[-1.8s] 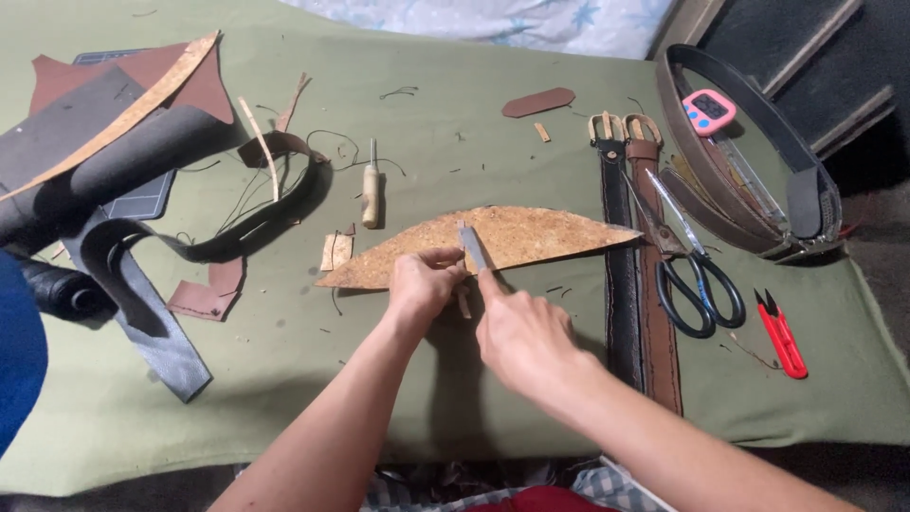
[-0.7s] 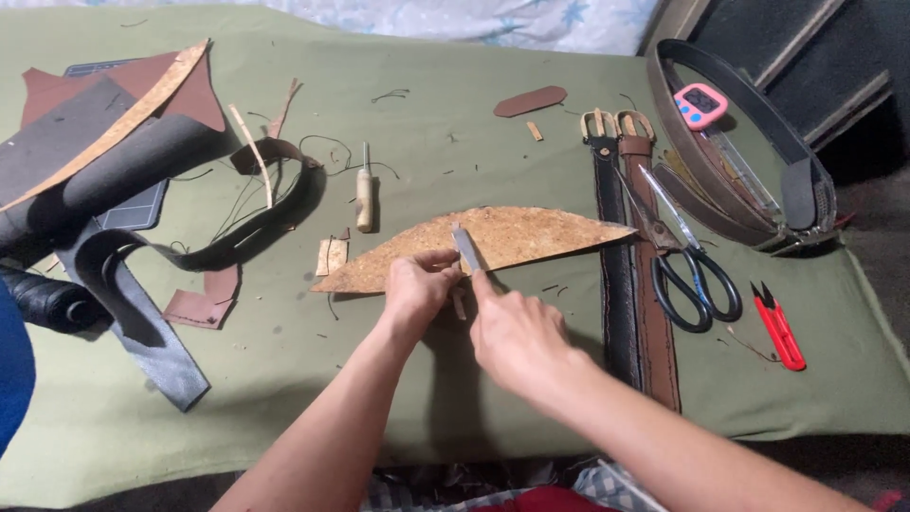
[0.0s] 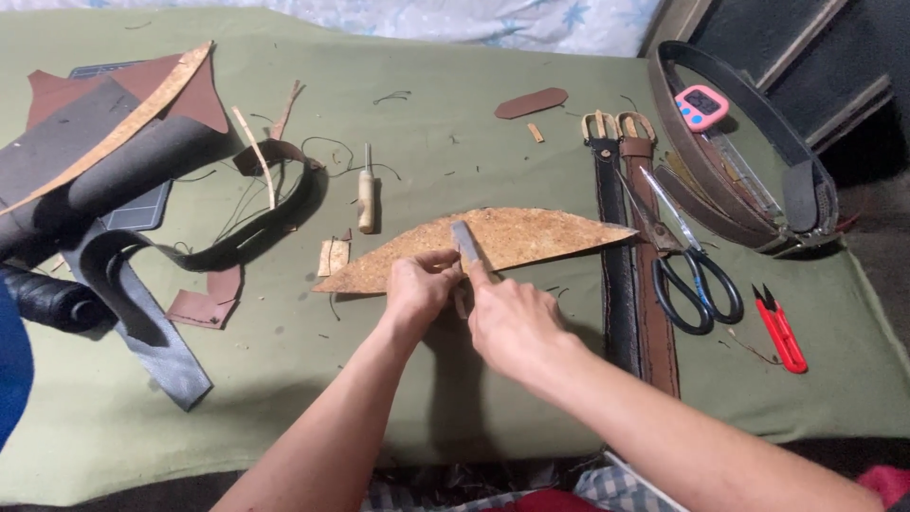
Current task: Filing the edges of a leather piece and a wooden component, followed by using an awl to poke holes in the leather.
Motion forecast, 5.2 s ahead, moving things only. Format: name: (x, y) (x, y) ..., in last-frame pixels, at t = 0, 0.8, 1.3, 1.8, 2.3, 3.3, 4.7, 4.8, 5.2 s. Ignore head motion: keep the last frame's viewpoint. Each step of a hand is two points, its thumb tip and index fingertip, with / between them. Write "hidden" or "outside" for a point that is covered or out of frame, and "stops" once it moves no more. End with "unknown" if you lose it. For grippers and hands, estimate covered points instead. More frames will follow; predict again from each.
right hand: (478, 310)/(477, 269) (480, 314)/(478, 274) (475, 313)/(474, 271) (481, 315)/(480, 278) (478, 317)/(476, 280) (483, 317)/(483, 276) (483, 308)/(486, 270) (481, 314)/(483, 275) (497, 306)/(489, 271)

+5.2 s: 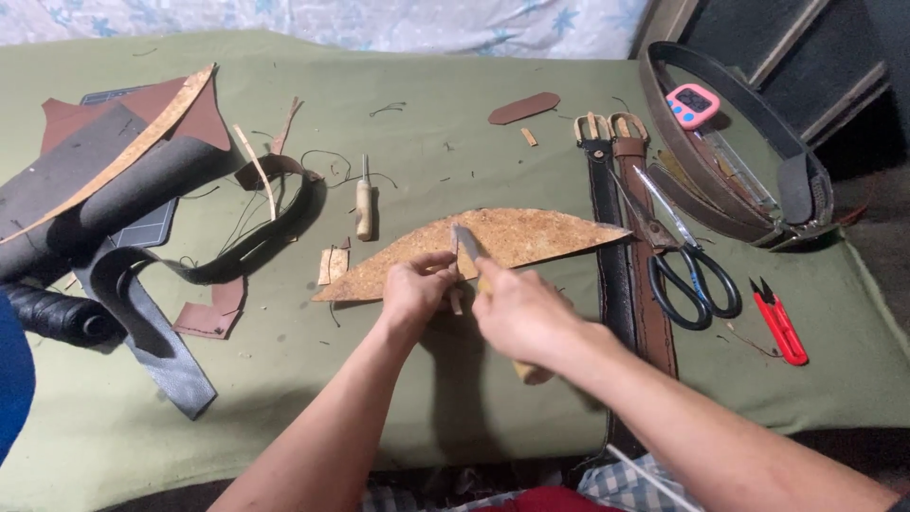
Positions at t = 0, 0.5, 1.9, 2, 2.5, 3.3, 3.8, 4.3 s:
flat steel blade with wooden handle: (492, 293) (523, 293) (483, 298) (484, 298) (480, 302) (478, 304) (475, 295) (472, 294)
left hand: (461, 273)/(455, 255) (455, 252)/(459, 256) (451, 272)/(439, 261) (452, 282)/(454, 269) (447, 289)/(450, 262) (444, 291)/(448, 263) stops
right hand: (490, 305)/(483, 272) (517, 297)/(501, 263) (481, 312)/(471, 295) (482, 314)/(471, 298) (485, 314)/(472, 292) (479, 315)/(468, 292) (479, 310)/(467, 274) (474, 308)/(467, 272)

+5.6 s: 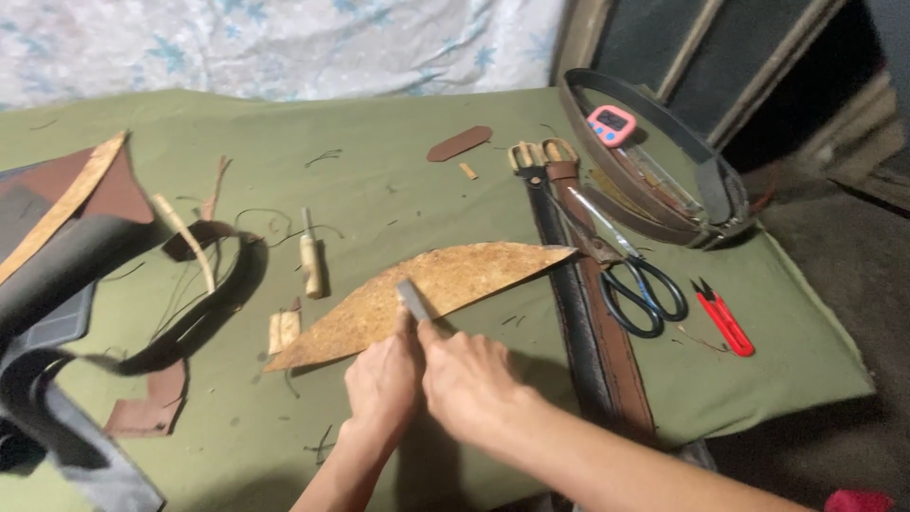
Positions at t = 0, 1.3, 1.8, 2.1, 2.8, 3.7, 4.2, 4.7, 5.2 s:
left hand: (405, 340)/(406, 305) (404, 344)/(405, 307) (408, 343)/(402, 306) (409, 343)/(401, 306) (401, 343)/(404, 306) (414, 342)/(407, 314) (422, 342)/(413, 324) stops
right hand: (434, 360)/(428, 319) (442, 371)/(426, 337) (434, 378)/(426, 343) (433, 379)/(425, 343) (445, 377)/(431, 338) (439, 374)/(428, 343) (440, 374)/(427, 339) (436, 367)/(423, 335) (438, 367)/(424, 338)

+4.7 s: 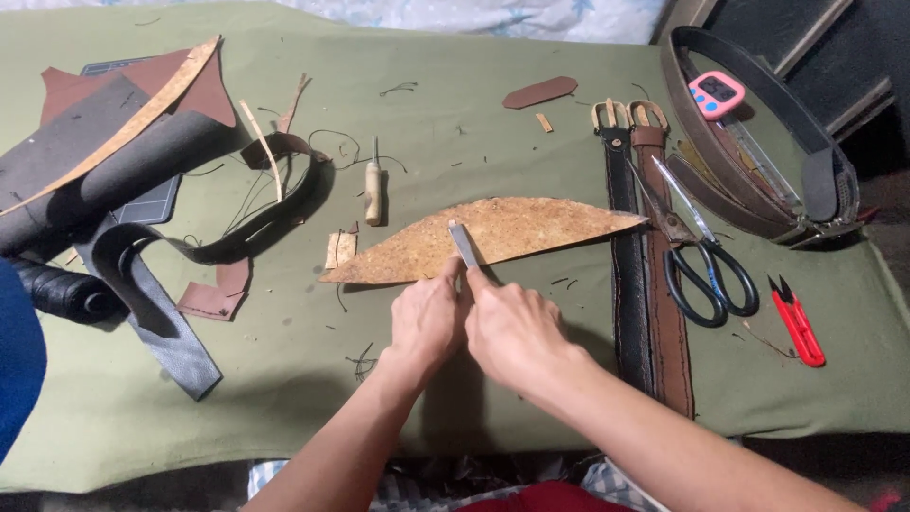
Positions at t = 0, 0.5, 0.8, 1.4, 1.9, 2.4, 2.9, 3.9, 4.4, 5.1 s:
flat steel blade with wooden handle: (481, 289) (485, 287) (486, 284) (486, 283) (484, 292) (486, 284) (485, 287) (486, 288) (498, 281) (548, 289)
thin brown leather strip: (455, 252) (458, 253) (460, 253) (460, 251) (456, 253) (460, 253) (458, 252) (459, 251) (462, 251) (470, 266)
left hand: (471, 281)/(463, 271) (470, 286)/(465, 271) (470, 290)/(466, 270) (470, 291)/(467, 268) (471, 285)/(467, 275) (468, 290)/(466, 272) (468, 291)/(465, 268) (468, 287)/(464, 264) (471, 286)/(472, 268) (452, 260)/(447, 250)
right hand: (484, 308)/(475, 277) (486, 308)/(475, 280) (487, 307)/(476, 273) (484, 306)/(473, 269) (488, 318)/(471, 283) (484, 307)/(472, 273) (491, 307)/(476, 268) (488, 306)/(473, 271) (493, 302)/(481, 267) (546, 321)/(533, 282)

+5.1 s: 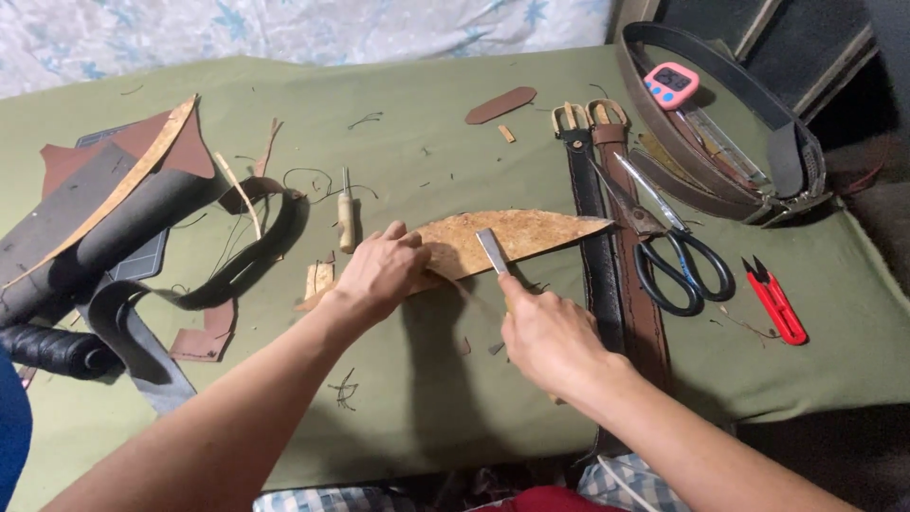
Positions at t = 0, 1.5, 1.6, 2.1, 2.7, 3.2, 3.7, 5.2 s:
flat steel blade with wooden handle: (513, 296) (466, 300) (467, 300) (458, 298) (449, 294) (449, 303) (448, 293) (445, 302)
thin brown leather strip: (446, 280) (430, 289) (429, 285) (431, 265) stops
left hand: (428, 277)/(422, 268) (435, 304)/(433, 309) (429, 293)/(421, 302) (443, 314)/(429, 260) stops
right hand: (513, 327)/(500, 290) (459, 315)/(451, 290) (460, 315)/(451, 291) (452, 317)/(446, 296) (450, 315)/(438, 287) (448, 319)/(439, 294) (445, 310)/(439, 284) (440, 325)/(433, 297)

